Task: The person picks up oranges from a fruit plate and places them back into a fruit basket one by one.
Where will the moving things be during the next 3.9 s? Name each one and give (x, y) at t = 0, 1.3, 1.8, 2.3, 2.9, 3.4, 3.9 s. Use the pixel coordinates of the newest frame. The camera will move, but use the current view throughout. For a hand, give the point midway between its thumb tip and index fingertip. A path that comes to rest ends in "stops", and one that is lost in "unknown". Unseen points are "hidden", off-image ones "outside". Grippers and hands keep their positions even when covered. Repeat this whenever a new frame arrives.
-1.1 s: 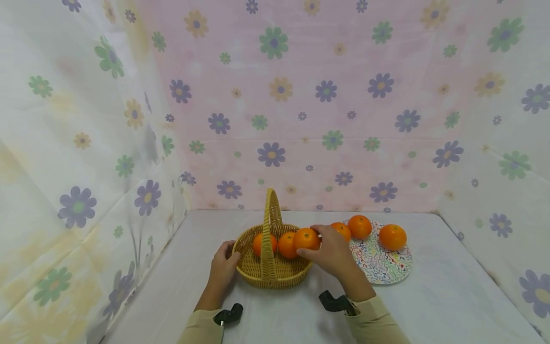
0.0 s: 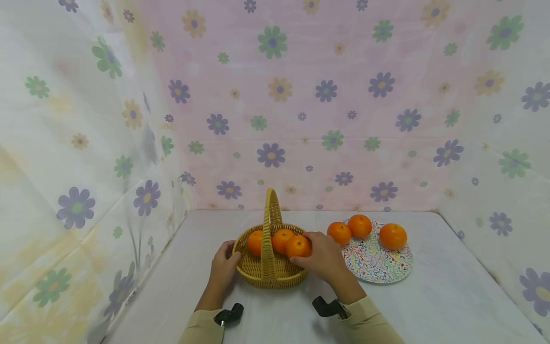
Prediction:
right hand: (292, 246) (290, 254) (290, 253) (292, 249) (307, 236) (326, 230) (353, 223)

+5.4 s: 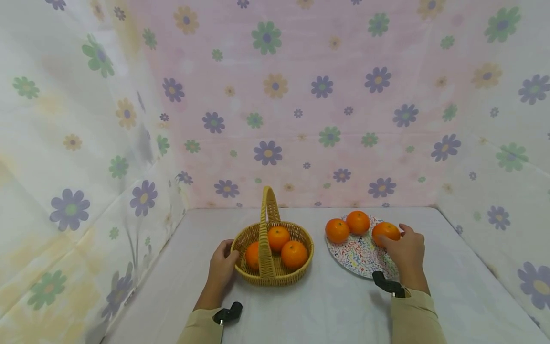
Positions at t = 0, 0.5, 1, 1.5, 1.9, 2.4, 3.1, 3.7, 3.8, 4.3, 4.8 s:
orange: (386, 235) (384, 234) (380, 226) (380, 223) (378, 221) (367, 220) (346, 219) (335, 221) (332, 222) (322, 225) (314, 230)
right hand: (386, 232) (383, 231) (377, 222) (373, 218) (371, 214) (358, 212) (339, 213) (326, 216) (323, 216) (312, 221) (304, 225)

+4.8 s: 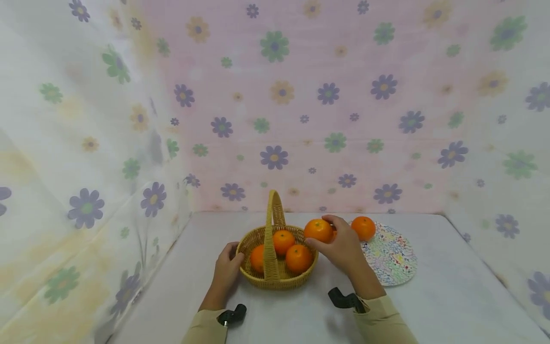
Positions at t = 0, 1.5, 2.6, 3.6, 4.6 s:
orange: (319, 233) (287, 251) (276, 259) (270, 266) (272, 266)
right hand: (309, 228) (278, 248) (273, 257) (272, 264) (279, 257)

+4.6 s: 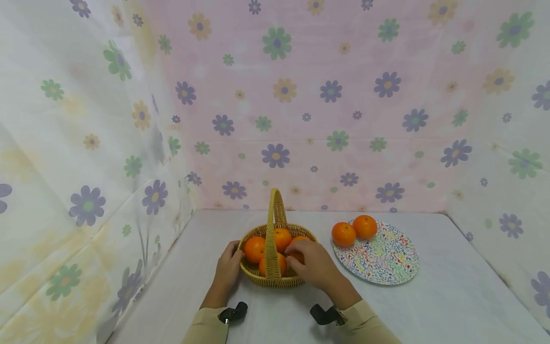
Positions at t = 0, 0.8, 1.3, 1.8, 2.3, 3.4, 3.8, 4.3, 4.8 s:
right hand: (281, 256) (312, 234) (327, 228) (334, 231) (338, 231) (339, 236) (340, 238) (340, 235) (340, 232)

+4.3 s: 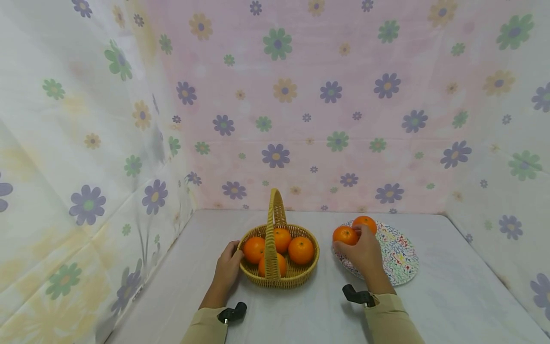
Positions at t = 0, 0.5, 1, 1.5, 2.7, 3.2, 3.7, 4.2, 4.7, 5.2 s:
orange: (345, 238) (345, 238) (345, 237) (343, 235) (326, 237) (317, 241) (312, 245) (307, 249) (301, 252) (296, 255)
right hand: (339, 235) (339, 233) (339, 232) (337, 231) (318, 234) (309, 238) (304, 243) (298, 246) (292, 251) (287, 254)

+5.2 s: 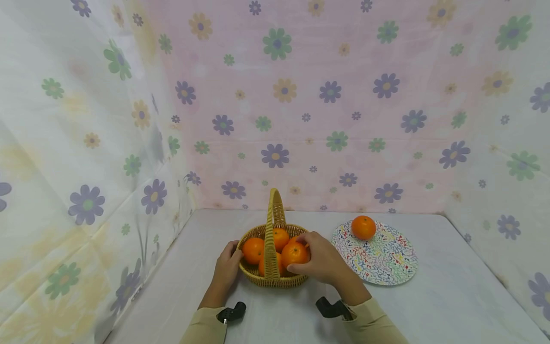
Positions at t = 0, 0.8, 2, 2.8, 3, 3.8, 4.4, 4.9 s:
orange: (296, 255) (294, 255) (289, 246) (280, 238) stops
right hand: (286, 254) (285, 253) (281, 242) (273, 235) (273, 235) (286, 230) (316, 223) (335, 219)

